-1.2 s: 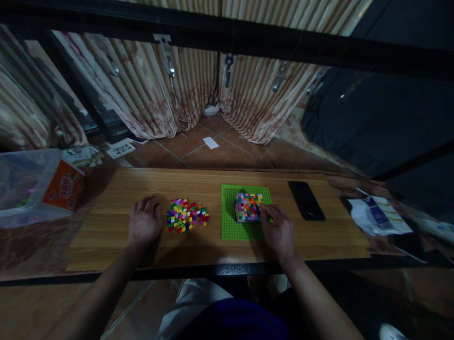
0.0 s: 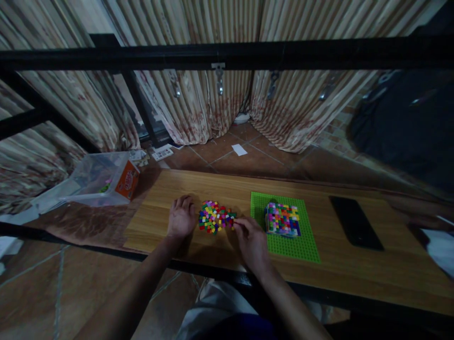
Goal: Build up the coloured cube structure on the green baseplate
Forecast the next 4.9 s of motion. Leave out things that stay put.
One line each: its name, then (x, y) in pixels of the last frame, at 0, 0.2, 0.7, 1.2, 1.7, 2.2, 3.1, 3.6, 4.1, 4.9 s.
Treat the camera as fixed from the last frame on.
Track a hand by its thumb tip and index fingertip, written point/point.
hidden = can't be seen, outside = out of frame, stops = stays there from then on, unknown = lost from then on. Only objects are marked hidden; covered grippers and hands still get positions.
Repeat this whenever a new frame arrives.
small pink cube: (233, 222) (240, 227) (294, 223) (289, 214) (289, 214) (295, 215) (291, 216) (292, 217) hidden hidden
right hand: (236, 223)/(231, 224) (246, 225)/(242, 222) (296, 229)/(294, 224) (294, 218)/(287, 216) (294, 218)/(289, 216) (297, 216)/(299, 212) (294, 215)/(295, 205) (293, 215)/(293, 206) (284, 218)/(283, 210) (233, 220)/(230, 220)

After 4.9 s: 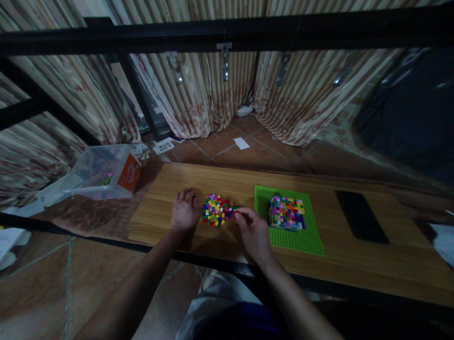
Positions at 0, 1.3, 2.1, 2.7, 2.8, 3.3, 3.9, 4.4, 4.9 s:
small red cube: (235, 212) (290, 207) (297, 206) (292, 209) (292, 209) (291, 208) hidden hidden hidden
right hand: (236, 213)/(234, 214) (296, 210)/(287, 208) (303, 210)/(298, 206) (296, 207)/(304, 195) (297, 208)/(304, 195) (294, 207)/(299, 193) (321, 212)/(323, 205) (248, 231)/(241, 227) (235, 221)/(232, 220)

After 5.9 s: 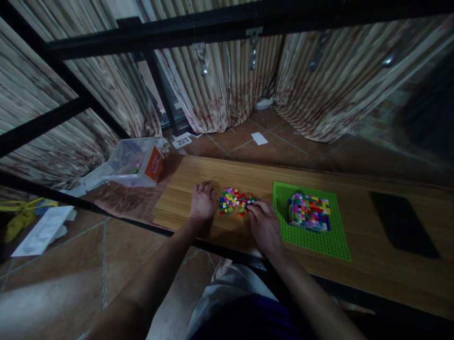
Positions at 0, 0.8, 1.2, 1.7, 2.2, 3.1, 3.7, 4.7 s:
small red cube: hidden hidden hidden hidden hidden (266, 216) (261, 226) (267, 230)
left hand: (213, 191)/(214, 185) (213, 191)/(215, 185) (213, 191)/(214, 186) (211, 191)/(214, 186) (227, 189)/(229, 182) (248, 202)/(248, 192) (268, 230)/(271, 228) (265, 236)/(272, 230)
right hand: (252, 211)/(244, 207) (243, 216)/(235, 213) (237, 217)/(236, 211) (236, 215)/(234, 215) (241, 214)/(234, 209) (271, 214)/(266, 212) (267, 226)/(264, 221) (273, 228)/(261, 227)

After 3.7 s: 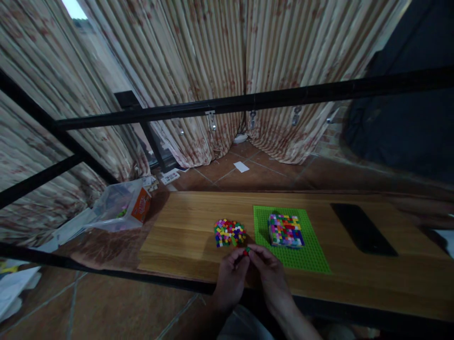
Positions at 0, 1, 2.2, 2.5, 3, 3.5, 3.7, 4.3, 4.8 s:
small red cube: (245, 253) (252, 256) (254, 251) (278, 250) (304, 232) (299, 229) (298, 230) (297, 229) hidden
left hand: (252, 256)/(256, 253) (251, 263)/(257, 255) (256, 253)/(259, 264) (265, 257)/(268, 256) (216, 246)/(216, 241) (204, 241)/(205, 238) stops
right hand: (249, 252)/(249, 247) (255, 253)/(246, 254) (259, 256)/(251, 250) (283, 255)/(276, 249) (306, 233)/(305, 231) (302, 231)/(300, 230) (300, 231)/(300, 230) (296, 230)/(300, 230) (316, 238)/(316, 237)

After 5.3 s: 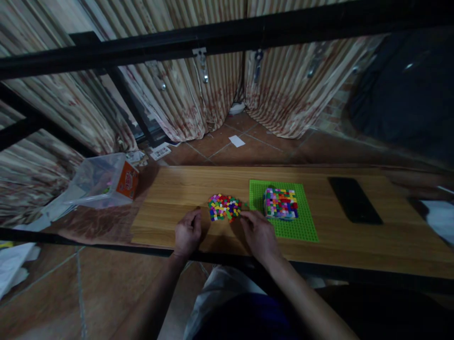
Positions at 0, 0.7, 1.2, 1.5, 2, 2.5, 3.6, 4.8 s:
small lime green cube: hidden hidden (232, 212) (237, 214) (235, 224) (241, 221) (310, 214) (293, 200)
left hand: (199, 216)/(202, 212) (199, 216)/(202, 213) (199, 216)/(202, 213) (199, 216)/(202, 212) (232, 220)/(235, 222) (240, 222)/(242, 226) (229, 218)/(233, 217) (232, 219)/(236, 217)
right hand: (245, 220)/(237, 216) (228, 219)/(226, 221) (234, 215)/(229, 209) (239, 216)/(236, 207) (236, 225)/(234, 219) (244, 226)/(242, 221) (312, 217)/(309, 210) (295, 204)/(292, 201)

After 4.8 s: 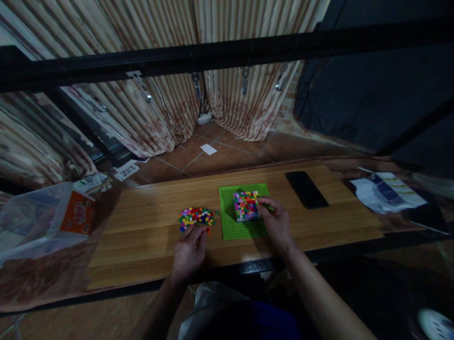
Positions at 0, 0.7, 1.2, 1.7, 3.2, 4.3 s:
left hand: (204, 233)/(209, 229) (198, 233)/(202, 229) (195, 235)/(200, 230) (194, 231)/(197, 224) (188, 221)/(194, 216) (196, 222)/(199, 219)
right hand: (259, 205)/(257, 202) (258, 203)/(258, 198) (289, 214)/(287, 211) (286, 218)/(283, 215) stops

